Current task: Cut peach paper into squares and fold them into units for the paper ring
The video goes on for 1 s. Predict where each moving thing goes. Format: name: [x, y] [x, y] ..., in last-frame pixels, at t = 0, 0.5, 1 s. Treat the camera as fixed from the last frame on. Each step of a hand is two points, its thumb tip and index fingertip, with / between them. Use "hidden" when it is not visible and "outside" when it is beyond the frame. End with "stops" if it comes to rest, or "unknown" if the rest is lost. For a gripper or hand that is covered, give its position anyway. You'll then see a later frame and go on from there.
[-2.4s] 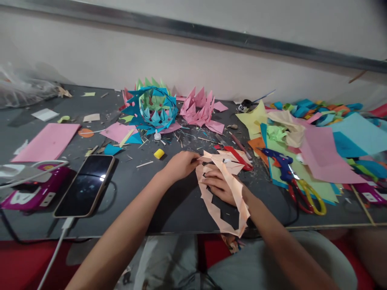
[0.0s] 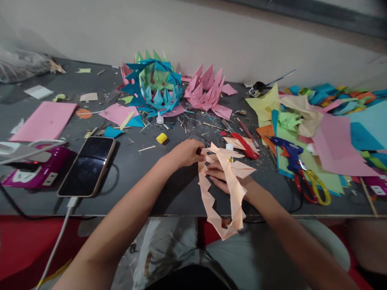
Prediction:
peach paper ring: [223, 190] [217, 189] [216, 183]
right hand: [213, 177]/[202, 173] [208, 172]/[201, 170] [297, 114]/[293, 115]

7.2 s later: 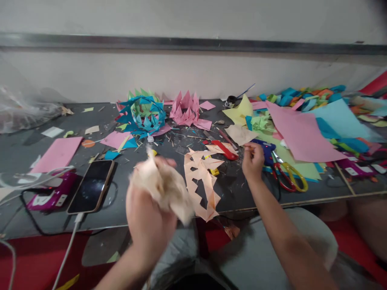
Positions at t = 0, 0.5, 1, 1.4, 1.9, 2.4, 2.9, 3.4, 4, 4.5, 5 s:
peach paper ring: [201, 182] [201, 182] [201, 182] [201, 182] [201, 182] [200, 180] [195, 165] [193, 166] [193, 167] [195, 169] [195, 174]
blue hot glue gun: [267, 150] [267, 150] [267, 150] [267, 150] [267, 150] [267, 150] [267, 150] [277, 145] [286, 137] [228, 160] [204, 170]
crumpled beige tissue: [162, 184] hidden hidden hidden hidden [164, 150] stops
left hand: [161, 179]/[171, 179] [165, 130]/[160, 148] [170, 136]/[165, 129] [169, 135]/[164, 152] [179, 155]/[186, 143] [184, 151]/[187, 149] [176, 142]/[177, 140] [175, 143]/[176, 141] [175, 144]/[177, 142] [176, 146]/[179, 143] [178, 151]/[179, 150]
right hand: [248, 148]/[244, 146] [230, 154]/[224, 153] [223, 159]/[217, 158] [234, 155]/[229, 155] [228, 159]/[223, 159] [265, 160]/[260, 158] [275, 153]/[276, 158] [274, 153]/[281, 153] [287, 146]/[293, 141] [220, 172]/[229, 162] [209, 175]/[209, 168]

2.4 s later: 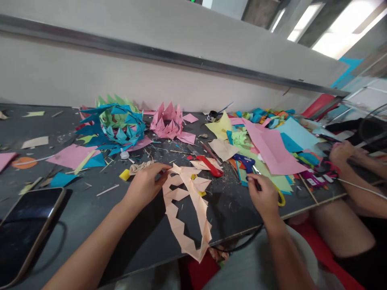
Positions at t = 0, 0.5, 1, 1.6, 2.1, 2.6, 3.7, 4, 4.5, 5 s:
peach paper ring: [187, 209] [181, 192] [179, 194] [179, 195] [181, 198] [180, 202] [177, 211] [178, 209] [181, 207] [182, 207]
blue hot glue gun: [246, 163] [246, 163] [258, 162] [265, 154] [216, 181] [191, 195] [188, 204] [188, 204] [191, 203] [196, 202]
left hand: [167, 173]/[171, 169] [158, 163]/[159, 160] [157, 164]/[158, 161] [157, 165]/[159, 163] [158, 168]/[161, 164] [160, 173]/[162, 172] [163, 204]/[159, 189] [163, 206]/[160, 191] stops
right hand: [250, 179]/[246, 176] [257, 170]/[258, 175] [256, 170]/[261, 169] [267, 164]/[270, 159] [209, 195]/[217, 183] [197, 201]/[197, 191] [192, 209]/[194, 202] [194, 209]/[195, 204] [198, 207]/[200, 206] [204, 207]/[208, 205]

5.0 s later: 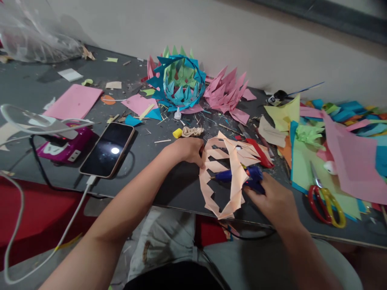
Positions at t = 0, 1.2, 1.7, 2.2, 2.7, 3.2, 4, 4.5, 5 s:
peach paper ring: [223, 175] [222, 175] [222, 175] [222, 176] [221, 172] [223, 180] [227, 169] [230, 170] [230, 170]
blue hot glue gun: [241, 176] [233, 175] [240, 175] [246, 178] [267, 176] [322, 164] [322, 167] stops
left hand: [203, 167]/[200, 154] [205, 168]/[202, 154] [203, 168]/[202, 154] [204, 167]/[202, 154] [207, 162]/[202, 148] [209, 147]/[203, 149] [209, 140]/[202, 143] stops
right hand: [248, 183]/[251, 183] [241, 182]/[240, 182] [246, 184]/[245, 181] [251, 185]/[252, 183] [256, 184]/[263, 179] [322, 169]/[326, 169] [249, 146]/[242, 146] [244, 147]/[238, 146] [251, 153]/[245, 150]

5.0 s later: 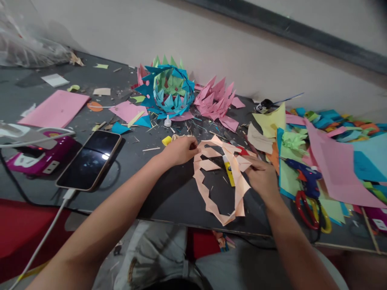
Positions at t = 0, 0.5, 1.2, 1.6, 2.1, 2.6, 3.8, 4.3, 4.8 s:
folded peach paper unit: [244, 163] [208, 175] [203, 178] [203, 178] [202, 178] hidden [203, 174] [200, 175] [201, 177]
right hand: [239, 162]/[234, 158] [214, 180]/[209, 179] [206, 184]/[198, 182] stops

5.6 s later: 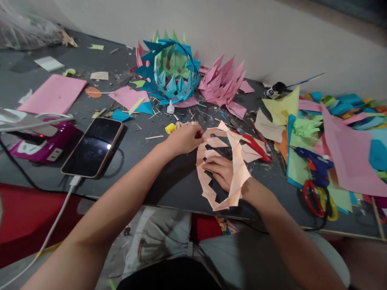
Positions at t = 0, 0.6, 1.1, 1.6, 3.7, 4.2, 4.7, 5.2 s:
left hand: [203, 140]/[201, 141] [204, 140]/[201, 141] [203, 139]/[200, 141] [203, 139]/[199, 141] [205, 138]/[200, 140] [206, 130]/[202, 133] [206, 129]/[203, 130] [208, 125]/[208, 126]
right hand: [212, 170]/[200, 168] [212, 170]/[197, 167] [207, 176]/[197, 162] [208, 175]/[197, 165] [263, 189]/[263, 172] unknown

